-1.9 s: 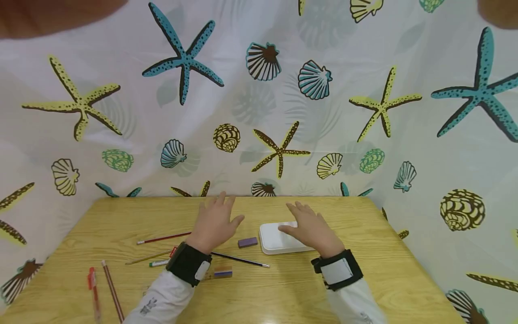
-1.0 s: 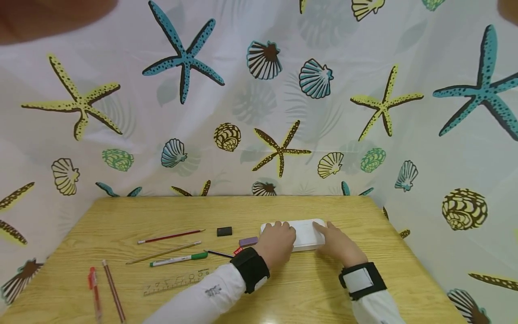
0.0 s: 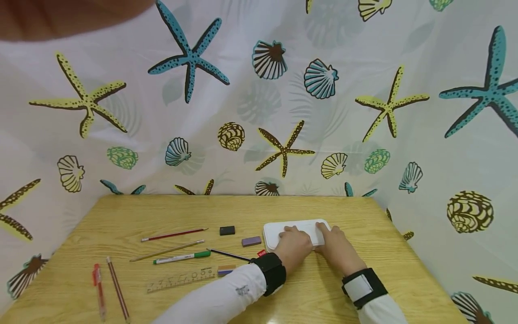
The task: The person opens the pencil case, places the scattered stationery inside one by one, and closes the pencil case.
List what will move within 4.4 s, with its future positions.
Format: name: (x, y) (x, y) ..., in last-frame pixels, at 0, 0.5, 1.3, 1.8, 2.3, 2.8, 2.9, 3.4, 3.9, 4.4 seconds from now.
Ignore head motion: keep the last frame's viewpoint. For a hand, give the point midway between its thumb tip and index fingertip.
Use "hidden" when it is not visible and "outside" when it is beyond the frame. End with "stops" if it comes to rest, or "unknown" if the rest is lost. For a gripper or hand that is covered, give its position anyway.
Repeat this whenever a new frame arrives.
left hand: (300, 231) (304, 232) (304, 232) (302, 236) (302, 234) (301, 225) (301, 220) (298, 206) (284, 207) (281, 208)
right hand: (315, 233) (314, 233) (318, 233) (328, 225) (327, 231) (330, 233) stops

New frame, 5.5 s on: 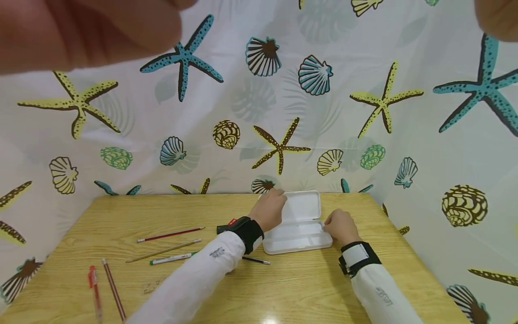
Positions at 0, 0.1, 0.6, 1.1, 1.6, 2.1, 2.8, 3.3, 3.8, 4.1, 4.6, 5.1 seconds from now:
dark blue pencil: (248, 259) (248, 259) (248, 259) (248, 259) (241, 256) (241, 256) (246, 249) (266, 220) (286, 220) (293, 222) (299, 228) (298, 231)
left hand: (282, 204) (283, 204) (268, 221) (254, 240) (243, 251) (242, 249) (246, 243) (261, 214) (282, 216) (289, 219) (295, 223) (295, 225)

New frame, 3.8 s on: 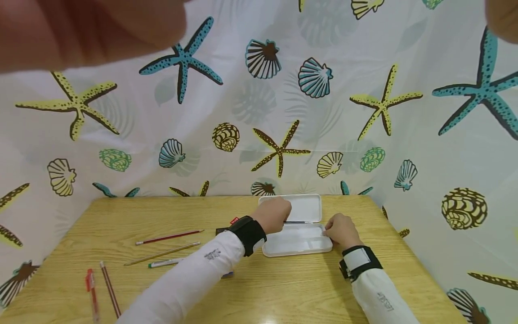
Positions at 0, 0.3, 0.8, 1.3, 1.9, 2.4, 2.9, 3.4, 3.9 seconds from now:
dark blue pencil: (286, 222) (292, 225) (298, 231) (297, 233) (300, 236) (300, 236) (294, 237) stops
left hand: (282, 218) (289, 221) (294, 226) (294, 227) (297, 230) (296, 230) (285, 218) (261, 214) (252, 228)

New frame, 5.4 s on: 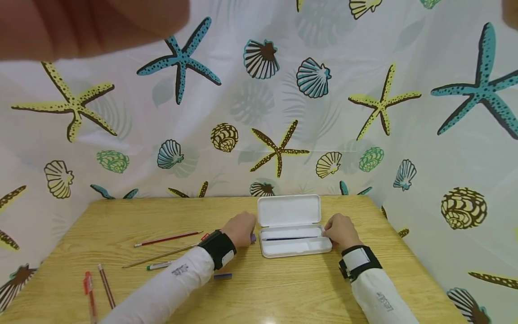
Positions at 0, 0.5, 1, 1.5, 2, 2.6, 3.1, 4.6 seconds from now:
purple eraser: (252, 238) (265, 228) (280, 233) (281, 241) (280, 245) (280, 247) (280, 248) (274, 248)
left hand: (253, 233) (265, 226) (279, 230) (281, 238) (280, 240) (280, 241) (280, 243) (233, 219)

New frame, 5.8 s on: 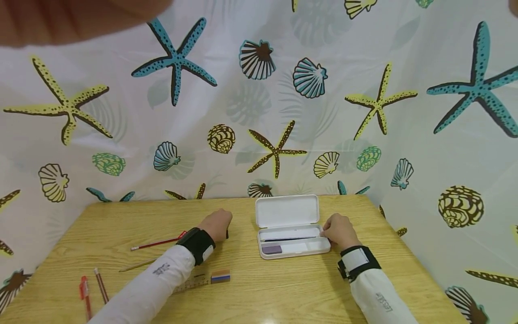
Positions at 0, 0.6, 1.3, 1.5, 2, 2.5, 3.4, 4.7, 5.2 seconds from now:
black eraser: (226, 234) (234, 228) (266, 222) (276, 222) (294, 230) (295, 239) (294, 247) (294, 248) (288, 246)
left hand: (229, 227) (235, 226) (263, 219) (273, 220) (291, 227) (293, 236) (292, 240) (293, 238) (276, 222)

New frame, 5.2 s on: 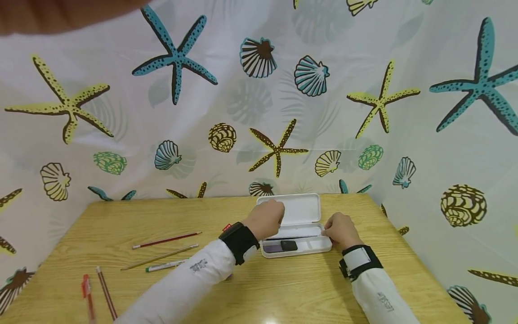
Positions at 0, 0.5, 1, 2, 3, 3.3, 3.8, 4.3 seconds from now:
orange and blue eraser: (223, 276) (223, 276) (223, 276) (232, 268) (290, 240) (303, 238) (314, 238) (323, 239)
left hand: (277, 221) (248, 227) (231, 256) (235, 263) (290, 237) (299, 232) (310, 233) (321, 232)

